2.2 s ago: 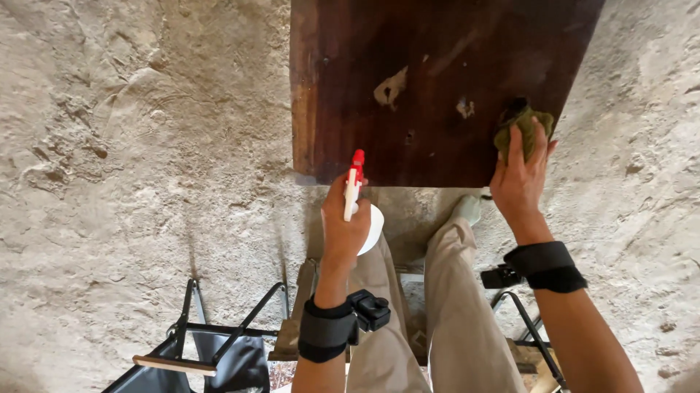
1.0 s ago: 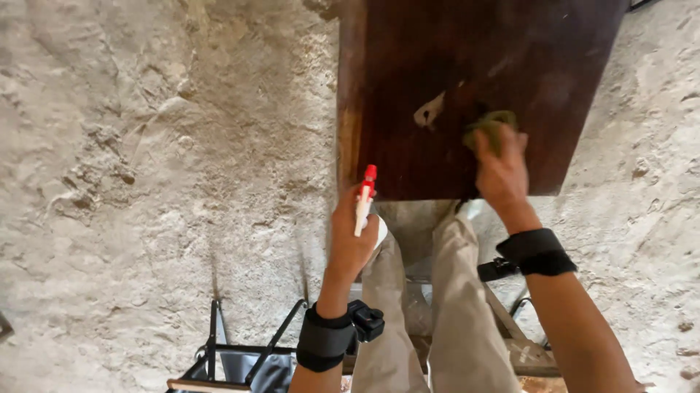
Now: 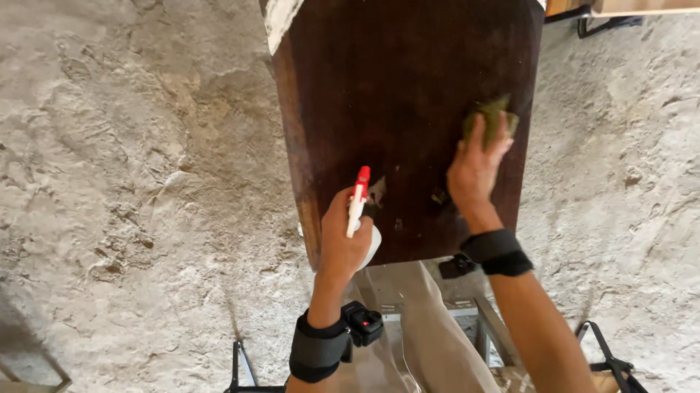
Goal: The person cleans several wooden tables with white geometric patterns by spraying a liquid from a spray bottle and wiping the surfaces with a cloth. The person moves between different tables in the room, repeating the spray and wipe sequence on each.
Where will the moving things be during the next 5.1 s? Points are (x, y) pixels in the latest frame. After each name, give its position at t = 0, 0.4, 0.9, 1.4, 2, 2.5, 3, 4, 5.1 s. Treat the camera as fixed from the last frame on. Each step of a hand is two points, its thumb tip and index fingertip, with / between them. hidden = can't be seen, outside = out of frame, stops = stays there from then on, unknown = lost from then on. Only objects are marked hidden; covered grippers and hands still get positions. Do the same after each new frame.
white spray bottle with red nozzle: (362, 218) (289, 232) (316, 228) (333, 223) (253, 195) (232, 170) (327, 145) (291, 111) (270, 92)
olive green cloth: (490, 123) (300, 145) (441, 136) (510, 119) (420, 96) (276, 61) (466, 43) outside outside
left hand: (361, 216)/(360, 190) (289, 231)/(285, 202) (317, 227)/(315, 198) (334, 223)/(334, 196) (251, 192)/(255, 169) (232, 174)/(233, 148) (327, 148)/(333, 117) (287, 118)/(282, 76) (271, 92)/(250, 52)
right hand: (462, 144)/(480, 114) (292, 184)/(285, 151) (435, 162)/(425, 138) (476, 142)/(500, 115) (394, 122)/(409, 89) (272, 106)/(263, 73) (452, 76)/(449, 43) (349, 40)/(343, 3) (298, 29)/(272, 3)

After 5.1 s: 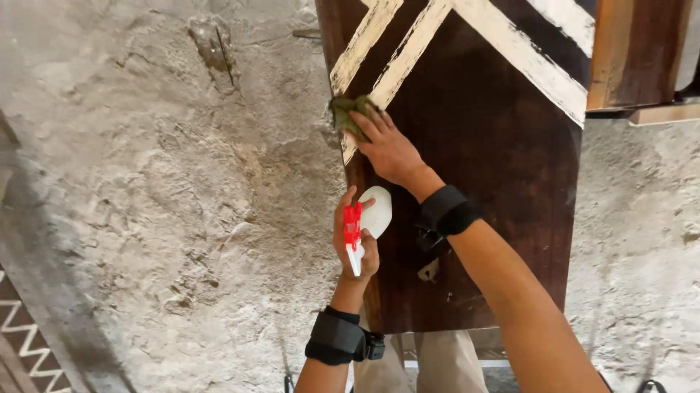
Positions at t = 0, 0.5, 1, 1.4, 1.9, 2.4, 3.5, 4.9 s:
white spray bottle with red nozzle: (363, 226) (360, 225) (311, 327) outside outside outside hidden hidden
olive green cloth: (354, 116) (469, 174) (468, 348) outside outside outside hidden hidden
left hand: (365, 228)/(348, 195) (362, 232)/(357, 198) (314, 330)/(308, 298) outside outside outside unknown
right hand: (370, 149)/(351, 131) (472, 203)/(461, 170) (461, 351)/(472, 328) outside outside outside unknown

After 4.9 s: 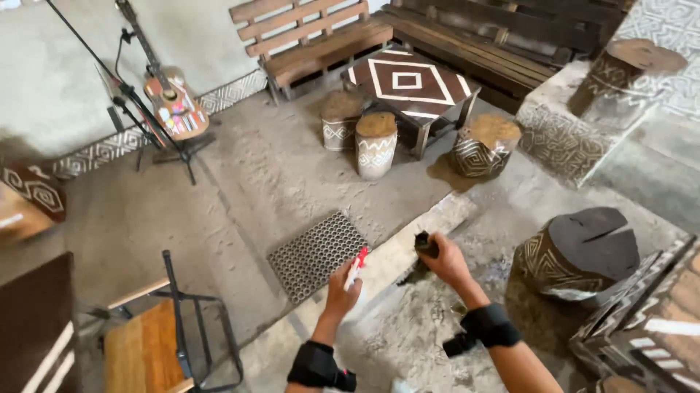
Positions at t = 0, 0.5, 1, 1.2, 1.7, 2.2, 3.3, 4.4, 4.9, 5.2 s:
white spray bottle with red nozzle: (354, 274) (337, 203) (321, 124) (327, 109) (348, 74) (330, 61) (278, 14) outside outside outside
olive green cloth: (424, 249) (388, 179) (368, 120) (368, 104) (366, 55) (336, 38) (299, 14) outside outside outside
left hand: (356, 271)/(356, 252) (338, 201)/(340, 190) (322, 122)/(324, 114) (328, 109)/(332, 102) (348, 71)/(351, 62) (328, 58)/(330, 52) (278, 15)/(282, 7) outside outside outside
right hand: (421, 245)/(431, 236) (382, 173)/(388, 166) (363, 108)/(369, 111) (366, 87)/(374, 92) (368, 53)/(369, 49) (331, 38)/(326, 37) (296, 12)/(296, 12) outside outside outside

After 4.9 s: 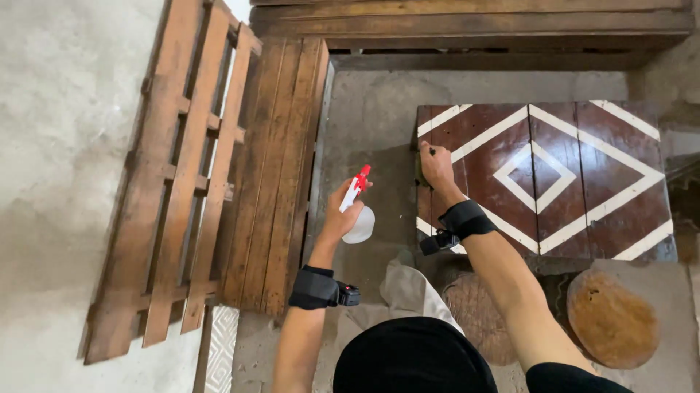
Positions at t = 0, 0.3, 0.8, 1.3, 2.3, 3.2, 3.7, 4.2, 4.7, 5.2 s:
white spray bottle with red nozzle: (355, 204) (390, 166) (415, 157) (418, 119) (413, 124) (404, 120) (414, 152) (405, 143) (406, 138) (402, 114)
olive green cloth: (427, 156) (461, 143) (474, 167) (459, 166) (443, 184) (443, 121) (447, 149) (446, 158) (451, 156) (443, 115)
left hand: (357, 202)/(364, 179) (393, 164)/(401, 147) (417, 156)/(424, 146) (416, 121)/(425, 113) (413, 126)/(420, 117) (402, 121)/(410, 114) (412, 153)/(420, 143) (403, 145)/(410, 135) (405, 139)/(412, 131) (401, 115)/(408, 109)
right hand: (423, 139)/(425, 154) (458, 127)/(468, 135) (467, 168)/(487, 159) (447, 172)/(464, 159) (437, 194)/(441, 176) (435, 130)/(441, 115) (444, 158)/(452, 144) (454, 150)/(449, 152) (436, 161)/(449, 150) (428, 118)/(444, 106)

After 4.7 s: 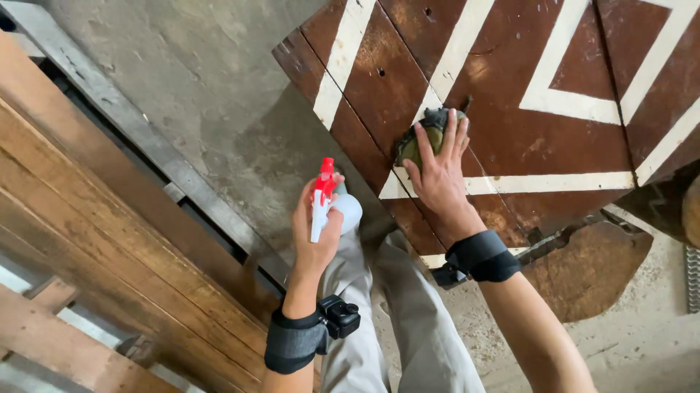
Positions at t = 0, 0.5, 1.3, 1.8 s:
white spray bottle with red nozzle: (331, 203) (279, 157) (319, 209) (423, 252)
olive green cloth: (429, 136) (357, 46) (409, 105) (529, 212)
left hand: (331, 206)/(329, 175) (281, 162)/(279, 129) (317, 215)/(318, 184) (422, 253)/(431, 223)
right hand: (405, 161)/(418, 124) (330, 76)/(342, 18) (383, 133)/(401, 91) (502, 222)/(529, 197)

